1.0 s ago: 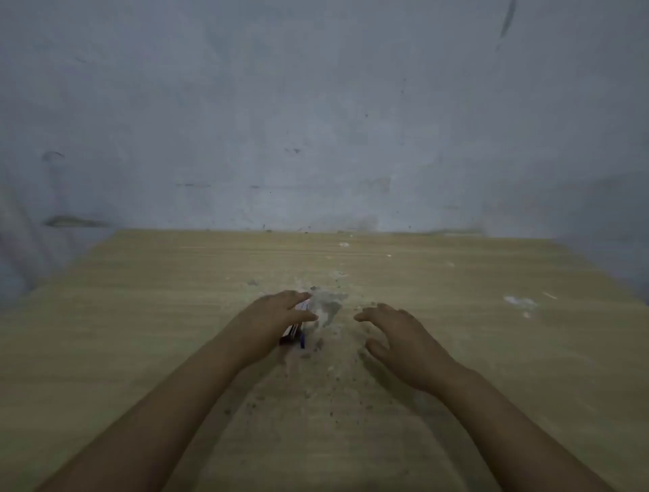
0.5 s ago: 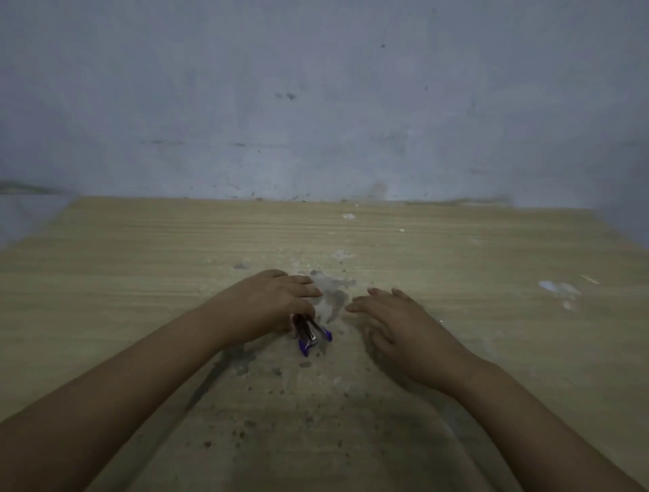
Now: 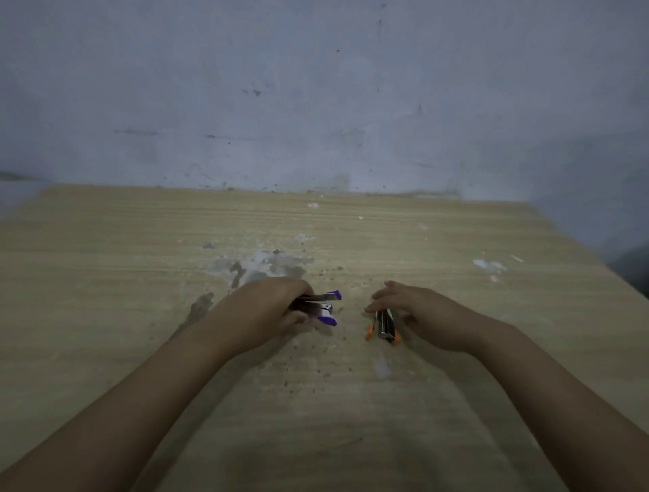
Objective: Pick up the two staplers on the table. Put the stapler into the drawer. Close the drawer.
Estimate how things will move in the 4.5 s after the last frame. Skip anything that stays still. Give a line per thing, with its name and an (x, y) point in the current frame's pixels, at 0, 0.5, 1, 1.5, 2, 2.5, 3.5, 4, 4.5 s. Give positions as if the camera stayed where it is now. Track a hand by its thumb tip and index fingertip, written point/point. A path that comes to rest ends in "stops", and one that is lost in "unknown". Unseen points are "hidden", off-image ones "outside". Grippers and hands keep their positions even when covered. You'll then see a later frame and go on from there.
purple and metal stapler: (313, 306) (379, 378) outside outside outside outside outside hidden hidden
orange and metal stapler: (384, 325) (445, 377) outside outside outside outside outside hidden hidden
white desk drawer: hidden outside outside outside outside outside outside (550, 446) (523, 407)
left hand: (308, 315)/(313, 305) (382, 395)/(380, 377) outside outside outside outside outside outside/(621, 470) (632, 488)/(619, 468)
right hand: (411, 318)/(366, 307) (446, 390)/(436, 371) outside outside outside outside outside outside (599, 466)/(588, 441)

